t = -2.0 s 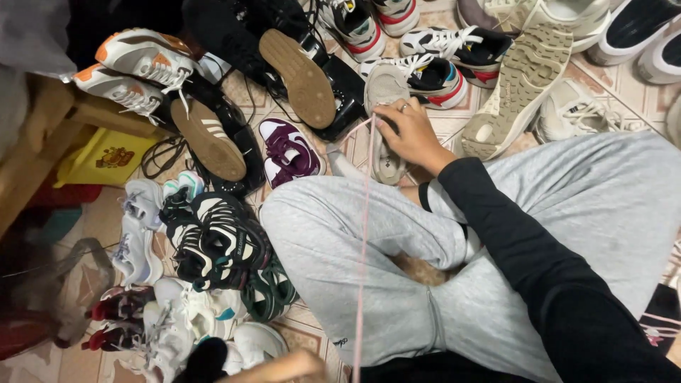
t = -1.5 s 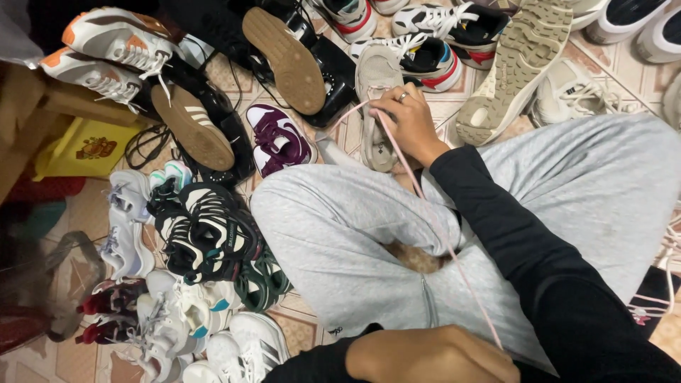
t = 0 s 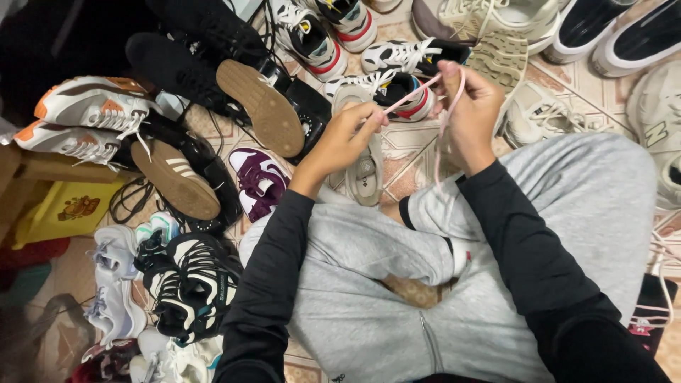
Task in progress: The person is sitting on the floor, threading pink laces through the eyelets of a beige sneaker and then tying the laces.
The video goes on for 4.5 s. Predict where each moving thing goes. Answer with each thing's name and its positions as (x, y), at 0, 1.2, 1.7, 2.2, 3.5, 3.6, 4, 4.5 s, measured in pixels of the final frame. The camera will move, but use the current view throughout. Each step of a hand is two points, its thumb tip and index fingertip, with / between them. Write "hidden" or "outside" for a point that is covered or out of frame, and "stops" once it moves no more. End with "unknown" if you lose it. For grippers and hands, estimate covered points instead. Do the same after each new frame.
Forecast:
pink shoelace: (417, 91) (569, 131) (298, 262) (259, 290) (354, 151) stops
left hand: (376, 120)/(384, 125) (500, 194)/(493, 198) (414, 310)/(403, 284) (255, 317)/(269, 291) (349, 155)/(353, 154) (350, 157)/(354, 156) (353, 157)/(353, 155) (356, 158)/(359, 158)
right hand: (447, 68)/(436, 69) (676, 79)/(619, 70) unknown

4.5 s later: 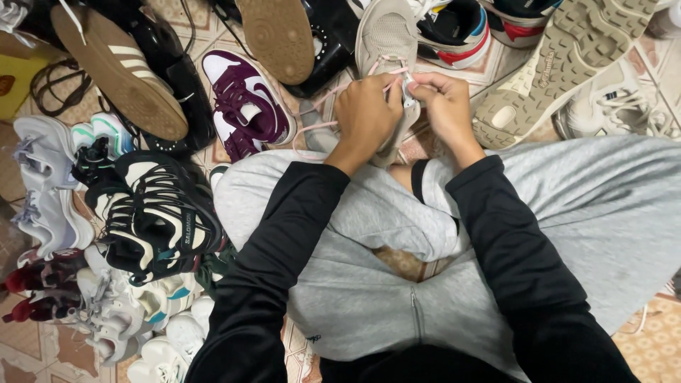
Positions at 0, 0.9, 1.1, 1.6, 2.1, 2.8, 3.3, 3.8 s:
beige sneaker: (387, 69) (388, 85) (388, 82) (391, 87) (392, 91) (401, 88) stops
pink shoelace: (396, 74) (401, 76) (403, 75) (430, 79) (471, 73) (488, 65) (411, 83) (410, 81)
left hand: (395, 85)/(396, 85) (394, 91)/(391, 95) (399, 90)/(396, 88) (398, 88)/(388, 99) (389, 95)/(395, 97) (391, 81)/(384, 86) (389, 93)/(383, 86) (382, 66)/(378, 63)
right hand: (410, 87)/(409, 77) (422, 89)/(418, 89) (414, 88)/(410, 87) (486, 77)/(483, 76) (600, 48)/(606, 49) (647, 36)/(654, 45) (426, 80)/(429, 73) (430, 84)/(425, 85)

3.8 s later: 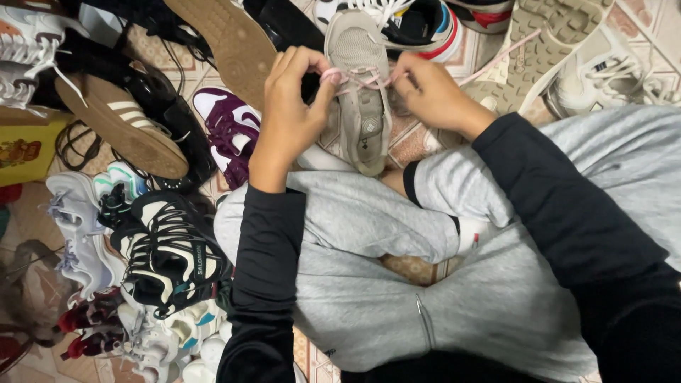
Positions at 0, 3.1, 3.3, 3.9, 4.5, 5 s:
beige sneaker: (360, 91) (363, 81) (375, 78) (369, 81) (369, 81) (371, 102)
pink shoelace: (372, 83) (454, 27) (459, 30) (478, 24) (514, 13) (577, 22)
left hand: (333, 77)/(328, 76) (344, 85)/(340, 89) (344, 90)/(342, 93) (334, 88)/(329, 102) (358, 83)/(354, 69) (406, 59)/(410, 64)
right hand: (400, 80)/(396, 81) outside outside outside outside outside

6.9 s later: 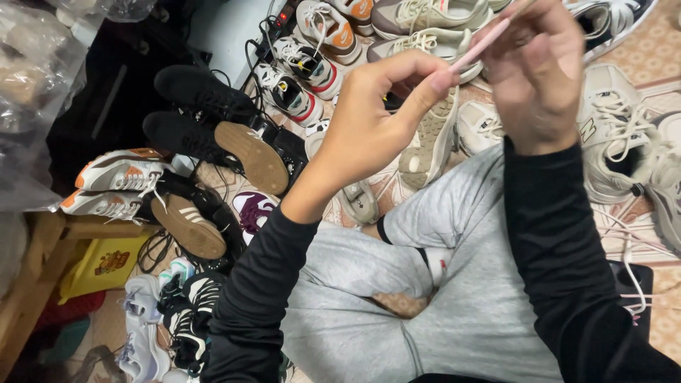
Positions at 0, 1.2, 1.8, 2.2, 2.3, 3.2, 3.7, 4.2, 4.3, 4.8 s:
beige sneaker: (349, 186) (349, 186) (349, 186) (335, 173) (334, 172) (332, 176) (332, 176) (333, 179) stops
pink shoelace: (479, 48) (392, 143) (348, 160) (348, 161) (345, 160) (346, 167) (340, 168) (331, 171) stops
left hand: (446, 83)/(457, 82) (388, 364)/(444, 350) (335, 184)/(325, 184) (350, 196)/(336, 180) (349, 202)/(338, 175) (341, 198)/(339, 195) (340, 198)/(339, 199) (338, 199)/(337, 198) (338, 200)/(337, 200) (340, 205)/(340, 201)
right hand: (532, 44)/(508, 22) (490, 94)/(480, 102) (362, 154)/(357, 154) (355, 159)/(353, 162) (352, 158)/(353, 161) (343, 171)/(346, 172) (342, 173)/(342, 174) (338, 174)/(340, 170) (339, 175)/(339, 172) (348, 172)/(347, 171)

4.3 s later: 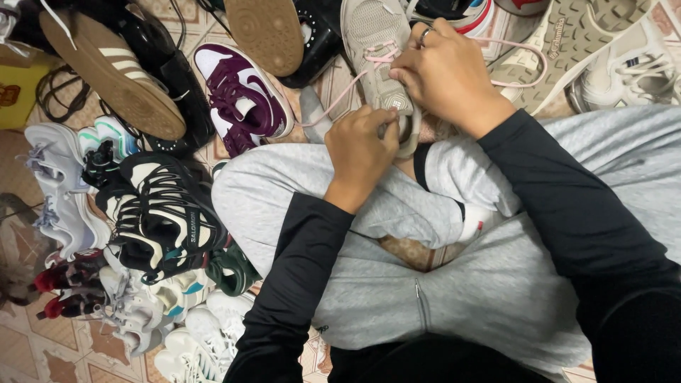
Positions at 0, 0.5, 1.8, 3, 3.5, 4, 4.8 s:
beige sneaker: (383, 72) (382, 76) (389, 68) (392, 71) (391, 76) (395, 80) (398, 79)
pink shoelace: (385, 60) (391, 62) (399, 60) (370, 75) (316, 117) (291, 138) (278, 156)
left hand: (392, 120)/(391, 117) (393, 125)/(393, 119) (391, 96)/(387, 74) (325, 88)/(324, 87) (220, 171)/(224, 167) (170, 226)/(173, 224) (146, 276)/(146, 274)
right hand: (397, 70)/(399, 64) (414, 69)/(412, 67) (415, 109)/(402, 65) (420, 103)/(401, 57) (424, 97)/(407, 57) (429, 98)/(412, 60) (431, 96)/(412, 58)

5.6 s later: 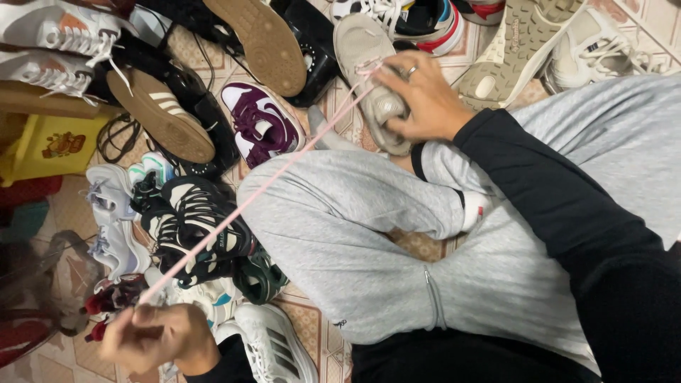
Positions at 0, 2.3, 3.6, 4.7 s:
beige sneaker: (373, 83) (359, 81) (362, 75) (366, 76)
pink shoelace: (261, 191) (416, 88) (356, 69) (365, 84)
left hand: (128, 307)/(129, 311) (361, 102)/(352, 98) (349, 93)/(351, 90) (342, 91)/(345, 87)
right hand: (394, 122)/(373, 75) (466, 36)/(464, 36) (366, 85)/(368, 86) (366, 103)/(370, 92)

